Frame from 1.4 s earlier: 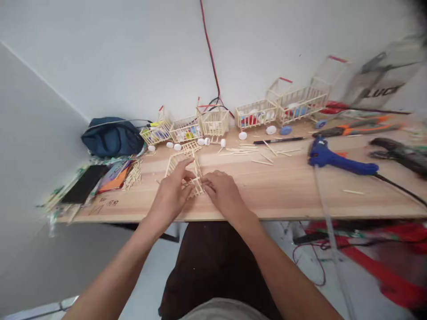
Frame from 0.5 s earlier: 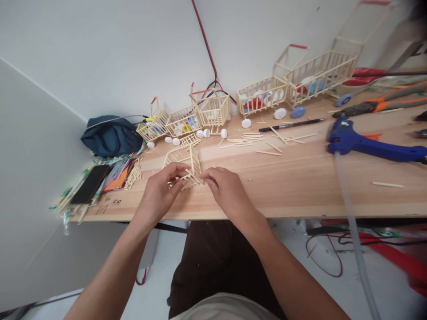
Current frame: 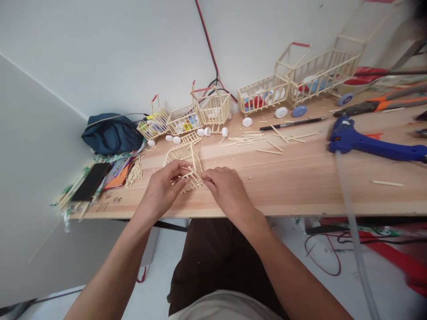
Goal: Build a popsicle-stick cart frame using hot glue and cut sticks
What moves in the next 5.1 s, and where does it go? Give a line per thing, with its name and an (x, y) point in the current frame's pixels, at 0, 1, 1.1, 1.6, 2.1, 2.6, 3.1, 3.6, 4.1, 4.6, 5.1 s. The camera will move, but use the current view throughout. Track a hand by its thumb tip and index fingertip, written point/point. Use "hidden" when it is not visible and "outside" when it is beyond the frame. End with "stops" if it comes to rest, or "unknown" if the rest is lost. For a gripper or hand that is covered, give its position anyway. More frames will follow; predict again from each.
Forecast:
slatted wooden stick panel: (191, 180) (188, 181) (189, 181) (191, 184) (188, 185) (167, 195) (180, 193) (186, 207) (185, 186) stops
left hand: (190, 179)/(192, 168) (191, 180)/(191, 174) (192, 180)/(192, 175) (194, 177)/(192, 178) (193, 177)/(192, 179) (160, 178)/(170, 174) (182, 220)/(183, 203) (179, 226)/(187, 219) (167, 197)/(173, 190) (168, 186)/(176, 183) (168, 185)/(176, 180)
right hand: (206, 182)/(203, 183) (202, 183)/(202, 185) (202, 183)/(202, 185) (205, 182)/(204, 185) (205, 184)/(204, 186) (203, 185)/(203, 187) (201, 186)/(203, 188) (201, 185)/(203, 187) (200, 186)/(202, 188) stops

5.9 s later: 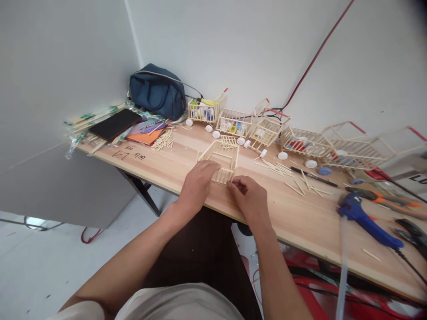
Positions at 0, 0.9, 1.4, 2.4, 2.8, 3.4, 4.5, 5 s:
left hand: (211, 172)/(223, 169) (203, 176)/(206, 171) (205, 176)/(212, 173) (209, 175)/(211, 174) stops

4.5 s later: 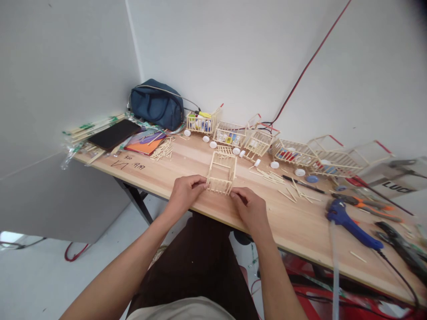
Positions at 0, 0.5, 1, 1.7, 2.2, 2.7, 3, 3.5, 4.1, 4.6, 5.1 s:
left hand: (207, 185)/(209, 186) (207, 184)/(208, 185) (207, 185)/(208, 186) (208, 186)/(208, 186) (209, 185)/(209, 186) (209, 185)/(209, 186) (209, 185)/(209, 186) (209, 185)/(208, 187) (210, 186)/(209, 187) (210, 186)/(208, 187) (216, 190)/(214, 191)

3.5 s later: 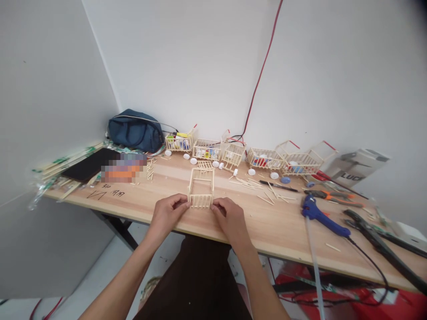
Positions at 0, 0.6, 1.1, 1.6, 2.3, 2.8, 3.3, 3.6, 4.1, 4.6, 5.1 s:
slatted wooden stick panel: (200, 201) (200, 201) (200, 201) (205, 203) (208, 203) (208, 202) (205, 201) (213, 201) (213, 203) (214, 216) (215, 221)
left hand: (190, 203)/(190, 205) (190, 203)/(191, 205) (190, 203)/(190, 205) (196, 207)/(195, 208) (198, 208)/(199, 207) (198, 207)/(198, 207) (190, 204)/(184, 200) (209, 206)/(213, 197) (212, 209)/(214, 204) (217, 227)/(223, 205) (217, 230)/(220, 211)
right hand: (214, 206)/(210, 209) (214, 206)/(210, 209) (213, 206)/(211, 209) (219, 207)/(215, 209) (222, 207)/(218, 208) (223, 208)/(218, 207) (222, 207)/(219, 208) (222, 206)/(220, 208) (222, 206)/(220, 208) (223, 206)/(220, 208) (226, 206)/(221, 207)

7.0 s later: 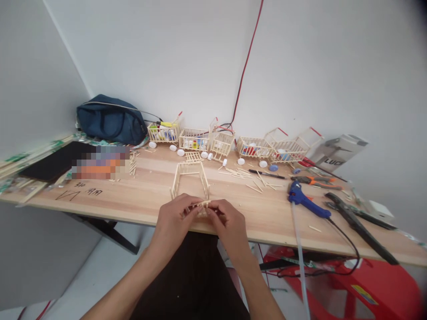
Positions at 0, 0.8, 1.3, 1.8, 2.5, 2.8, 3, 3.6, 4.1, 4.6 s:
slatted wooden stick panel: (202, 209) (198, 203) (198, 203) (196, 202) (196, 203) (199, 213) (225, 259) (259, 270) (257, 268) (256, 256)
blue hot glue gun: (300, 196) (300, 196) (300, 196) (300, 196) (299, 194) (301, 192) (303, 189) (270, 190) (268, 189) (263, 187)
left hand: (200, 206)/(205, 204) (196, 200)/(200, 197) (195, 201)/(199, 197) (195, 203)/(196, 195) (194, 203)/(196, 195) (195, 208)/(197, 202) (228, 228)/(230, 244) (272, 234)/(268, 249) (268, 225)/(267, 243) (268, 209)/(272, 231)
right hand: (209, 209)/(204, 209) (215, 208)/(210, 207) (281, 209)/(279, 203) (316, 208)/(315, 202) (304, 201)/(308, 197) (306, 200)/(309, 193) (307, 200)/(311, 191) (276, 203)/(278, 194) (272, 203)/(277, 193) (267, 198)/(263, 181)

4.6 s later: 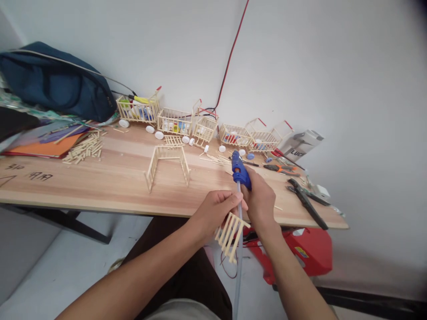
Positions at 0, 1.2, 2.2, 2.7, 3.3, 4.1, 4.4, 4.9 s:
slatted wooden stick panel: (231, 235) (211, 210) (222, 191) (225, 184) (240, 182) (216, 188) (220, 184) (208, 187)
blue hot glue gun: (241, 172) (252, 168) (259, 161) (251, 165) (284, 167) (262, 172) (274, 172) (289, 186)
left hand: (244, 193)/(246, 211) (216, 177)/(221, 184) unknown
right hand: (243, 183)/(241, 167) (242, 173)/(239, 178) (239, 175)/(238, 172) (231, 176)/(236, 173) (252, 174)/(256, 172) (233, 175)/(235, 174) (244, 171)/(242, 172) (258, 176)/(250, 182)

